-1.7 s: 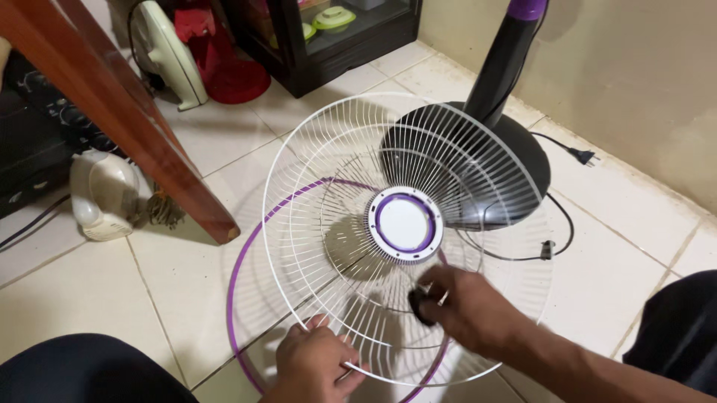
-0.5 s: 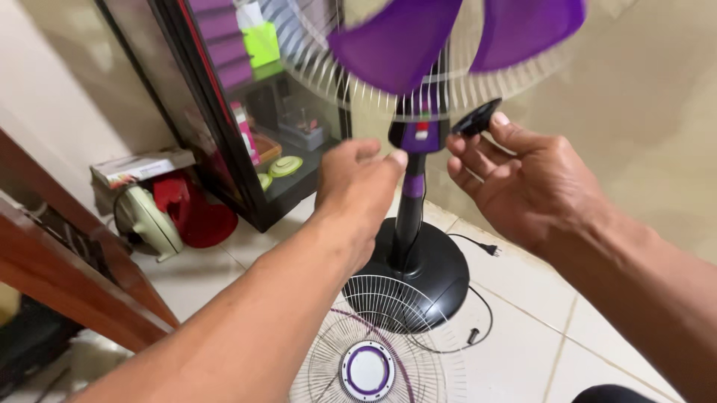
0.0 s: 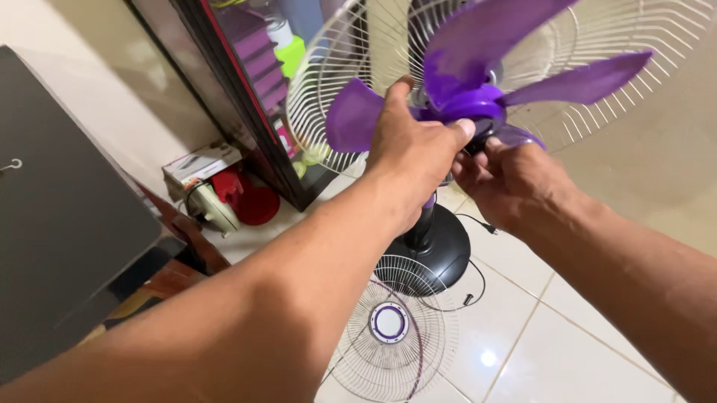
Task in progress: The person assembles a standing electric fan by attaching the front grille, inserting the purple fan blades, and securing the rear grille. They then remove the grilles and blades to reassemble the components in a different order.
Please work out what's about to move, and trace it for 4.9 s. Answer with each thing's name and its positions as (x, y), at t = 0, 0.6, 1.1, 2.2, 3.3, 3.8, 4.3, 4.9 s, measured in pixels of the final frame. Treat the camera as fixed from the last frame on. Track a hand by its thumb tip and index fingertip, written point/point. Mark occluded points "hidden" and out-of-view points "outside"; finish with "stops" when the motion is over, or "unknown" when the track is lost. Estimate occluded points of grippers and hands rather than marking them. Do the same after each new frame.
black round blade cap: (479, 137) (474, 108) (485, 112) (482, 112) (480, 113) (489, 99) (483, 104) (478, 108)
left hand: (463, 126)/(411, 82) (455, 103)/(444, 81) (453, 95)/(443, 108) (458, 86)/(441, 98) (445, 84)/(427, 117) (449, 71)/(440, 102) (447, 76)/(433, 109) (446, 78)/(434, 104)
right hand: (488, 140)/(478, 137) (486, 135)/(489, 123) (482, 134)/(498, 124) (494, 126)/(497, 120) (497, 117)/(483, 122) (500, 102)/(491, 111) (498, 106)/(480, 116) (489, 113)/(482, 118)

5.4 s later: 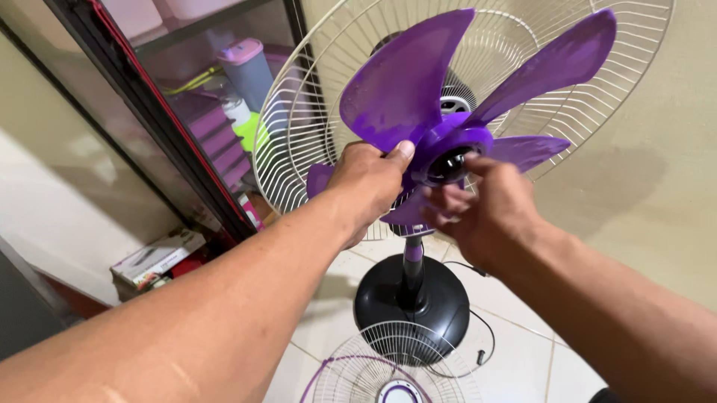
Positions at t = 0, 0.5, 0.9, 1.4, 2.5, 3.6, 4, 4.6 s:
black round blade cap: (451, 165) (453, 165) (455, 160) (413, 143) stops
white front fan grille: (398, 376) (398, 376) (398, 376) (398, 376) (398, 376) outside outside outside
purple plastic rim ring: (364, 387) (364, 387) (364, 387) (364, 387) (364, 387) (364, 387) outside (403, 371)
left hand: (407, 138)/(402, 166) (406, 147)/(402, 163) (406, 151)/(402, 167) (378, 173)/(351, 156) outside outside outside outside
right hand: (472, 161)/(470, 174) (470, 157)/(456, 166) (461, 150)/(468, 163) (477, 175)/(485, 174) outside/(454, 394) outside outside (466, 345)/(465, 341)

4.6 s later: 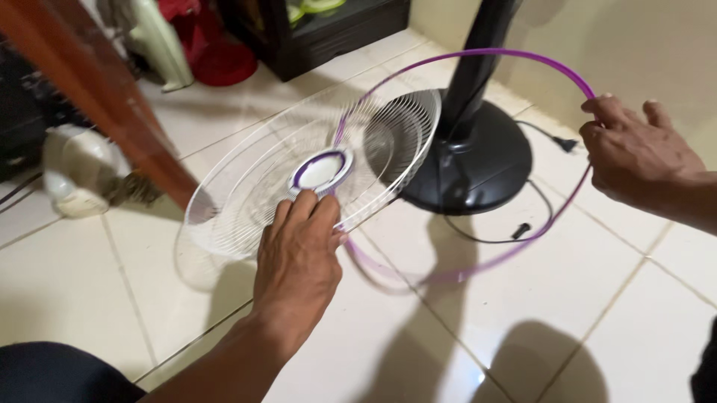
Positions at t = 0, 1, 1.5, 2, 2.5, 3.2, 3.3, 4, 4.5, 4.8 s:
white front fan grille: (319, 175) (350, 199) stops
purple plastic rim ring: (465, 168) (582, 3) hidden hidden hidden hidden hidden hidden hidden hidden
left hand: (340, 233)/(337, 222) outside unknown
right hand: (610, 147)/(603, 147) outside unknown

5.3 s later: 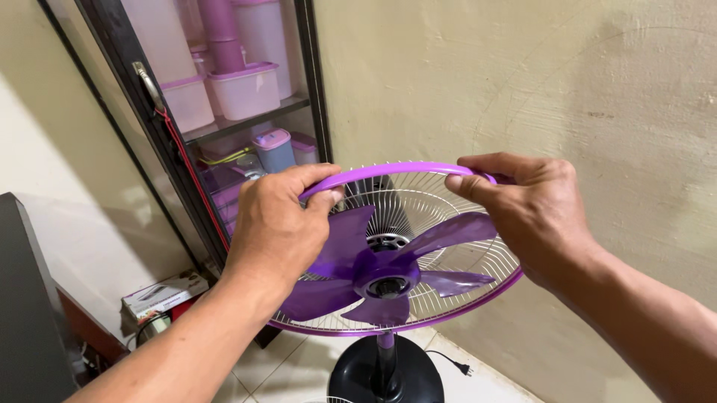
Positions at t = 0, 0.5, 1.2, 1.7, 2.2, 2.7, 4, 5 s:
white front fan grille: outside outside outside outside outside outside (388, 346) (395, 317)
left hand: (334, 189)/(340, 173) (240, 260)/(226, 235) (277, 294)/(258, 290) (302, 380)/(261, 376) outside outside (225, 402)/(258, 336) (235, 319)/(253, 318)
right hand: (454, 182)/(460, 169) (505, 249)/(513, 229) (480, 306)/(474, 301) (416, 392)/(422, 376) outside outside outside/(540, 326) (519, 322)/(526, 274)

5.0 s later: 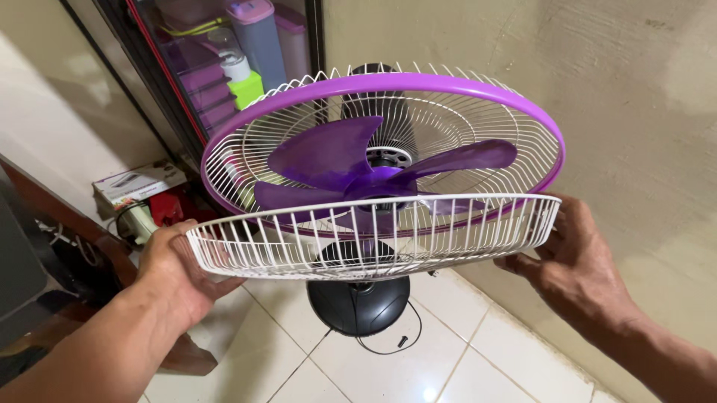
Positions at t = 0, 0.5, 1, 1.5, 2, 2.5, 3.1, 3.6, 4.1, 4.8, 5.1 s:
white front fan grille: (375, 238) (386, 231) (383, 197) (361, 197) (381, 192) (372, 189) (373, 197) (375, 192) (373, 196) (328, 185) (328, 185)
purple plastic rim ring: (383, 154) (383, 154) (383, 154) (383, 154) (383, 154) (383, 154) (382, 147) (381, 135) (382, 144) (375, 195) (375, 195)
left hand: (190, 228)/(212, 228) (197, 210)/(218, 210) (217, 194)/(239, 190) (214, 197)/(233, 193) (224, 173)/(232, 169) (228, 140)/(231, 138) (264, 135)/(229, 157) (318, 111)/(289, 92) (312, 198)/(223, 118) (352, 336)/(298, 313) (348, 343)/(310, 325)
right hand: (506, 259)/(527, 208) (516, 250)/(549, 214) (511, 225)/(579, 174) (506, 213)/(556, 159) (509, 208)/(526, 172) (520, 162)/(523, 169) (517, 149)/(528, 171) (468, 127)/(521, 149) (507, 154)/(532, 159) (490, 313)/(472, 296) (431, 334)/(424, 327)

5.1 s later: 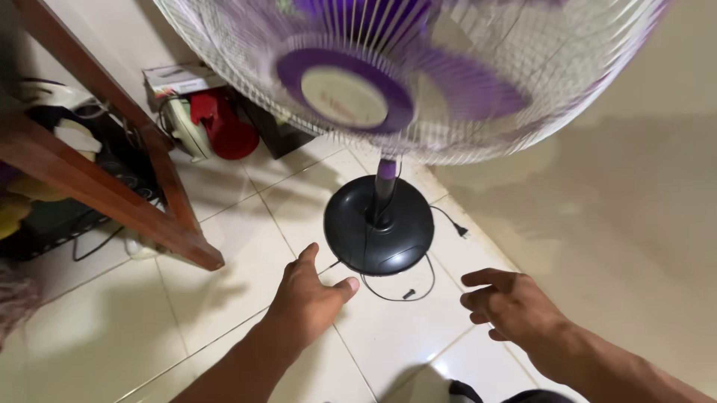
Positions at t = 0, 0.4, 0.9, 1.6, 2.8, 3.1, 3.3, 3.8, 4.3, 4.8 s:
small black oscillation knob: (409, 293) (409, 293) (403, 318) (362, 251) outside outside outside outside outside outside
left hand: (354, 281)/(309, 246) (361, 300)/(337, 282) (359, 311)/(340, 300) (310, 247)/(298, 272) outside outside outside outside outside outside
right hand: (481, 300)/(470, 289) (406, 314)/(404, 305) (410, 320)/(404, 317) (369, 249)/(364, 253) outside outside outside outside outside outside

